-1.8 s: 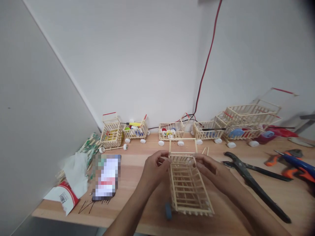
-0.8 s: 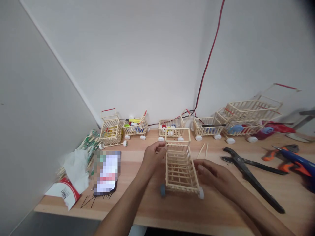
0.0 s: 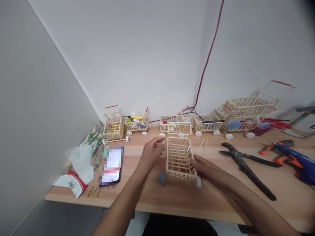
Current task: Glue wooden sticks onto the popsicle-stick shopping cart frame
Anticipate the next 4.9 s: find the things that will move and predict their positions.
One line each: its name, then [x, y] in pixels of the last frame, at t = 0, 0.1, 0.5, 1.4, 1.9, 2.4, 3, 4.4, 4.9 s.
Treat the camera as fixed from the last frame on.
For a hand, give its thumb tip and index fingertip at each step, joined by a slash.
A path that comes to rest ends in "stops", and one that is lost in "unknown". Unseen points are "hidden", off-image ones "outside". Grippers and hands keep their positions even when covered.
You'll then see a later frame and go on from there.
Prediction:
wooden stick shopping cart with a blue wheel: [180, 157] [181, 156] [182, 146] [188, 134] [189, 132] [190, 131] [186, 128] [183, 139] [185, 148]
left hand: [165, 142]/[166, 138] [164, 149]/[162, 142] [171, 173]/[166, 161] [176, 162]/[173, 144] [179, 158]/[177, 145] [181, 158]/[178, 148] [180, 156]/[175, 146] [170, 164]/[170, 157] [169, 175]/[173, 164]
right hand: [189, 159]/[177, 152] [190, 156]/[178, 152] [191, 145]/[177, 149] [195, 130]/[180, 137] [199, 126]/[184, 129] [200, 125]/[184, 129] unknown

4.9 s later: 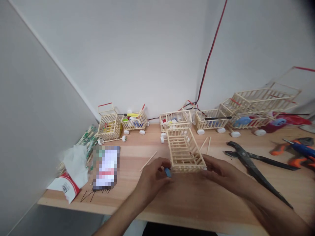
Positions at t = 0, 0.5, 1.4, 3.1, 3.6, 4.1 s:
left hand: [167, 179]/[171, 167] [172, 180]/[174, 171] [163, 168]/[163, 161] [155, 139]/[159, 140] [157, 138]/[158, 140] [157, 136]/[156, 147]
right hand: [199, 172]/[187, 153] [201, 175]/[192, 157] [209, 167]/[202, 152] unknown

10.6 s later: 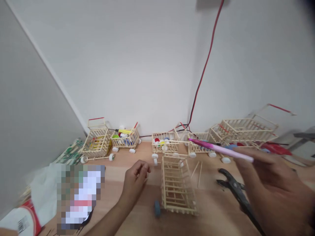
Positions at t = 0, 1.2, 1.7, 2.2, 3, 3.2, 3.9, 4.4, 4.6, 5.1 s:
pink marker pen: [220, 149] [189, 149] [189, 149] [193, 159] [185, 165] [186, 168] [186, 170] [181, 162] [182, 171] [186, 172]
left hand: [148, 164]/[149, 173] [155, 181]/[165, 178] [155, 182]/[166, 179] [154, 183]/[165, 182] [157, 193]/[168, 192] [156, 193]/[168, 192] [157, 193]/[169, 192] [156, 196]/[168, 197] [156, 196]/[167, 196] [145, 182]/[154, 185]
right hand: [236, 158]/[237, 149] [200, 156]/[199, 149] [200, 156]/[198, 150] [204, 165]/[204, 158] [195, 169]/[194, 164] [196, 171]/[196, 167] [197, 172]/[196, 168] [191, 167]/[189, 160] [192, 174]/[191, 168] [195, 174]/[195, 170]

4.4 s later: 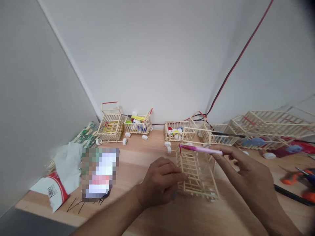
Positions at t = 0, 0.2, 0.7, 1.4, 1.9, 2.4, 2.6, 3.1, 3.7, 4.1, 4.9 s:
pink marker pen: [201, 150] [203, 158] [205, 160] [203, 161] [208, 183] [209, 182] [207, 183] [209, 176] [204, 171] [205, 169] [210, 175]
left hand: [176, 179]/[189, 182] [176, 179]/[188, 181] [164, 166]/[174, 170] [162, 160]/[171, 161] [166, 165]/[179, 159] [170, 168]/[181, 162] [172, 169]/[181, 162] [175, 169]/[181, 163] [179, 167]/[182, 165] stops
right hand: [214, 155]/[211, 148] [217, 162]/[212, 156] [218, 163]/[214, 159] [218, 166]/[213, 160] [223, 183]/[217, 180] [223, 181]/[217, 178] [220, 181]/[214, 177] [225, 177]/[217, 173] [221, 177]/[214, 170] [222, 176]/[215, 172] [227, 184]/[217, 173]

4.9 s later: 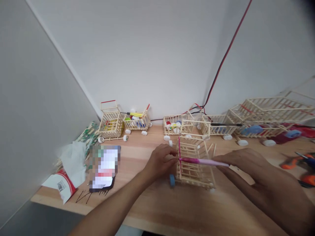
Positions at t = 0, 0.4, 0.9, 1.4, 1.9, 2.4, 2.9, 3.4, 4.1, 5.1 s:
pink marker pen: [205, 162] [206, 159] [203, 158] [205, 173] [205, 172] [205, 167] [203, 160] [204, 146] [202, 147] [206, 148]
right hand: [220, 168]/[211, 159] [221, 164]/[212, 156] [220, 165]/[215, 158] [224, 177]/[215, 170] [221, 173]/[211, 165] [224, 172]/[214, 164] [221, 165]/[213, 158] [217, 155]/[215, 150] [215, 157]/[215, 157] [218, 158]/[217, 154]

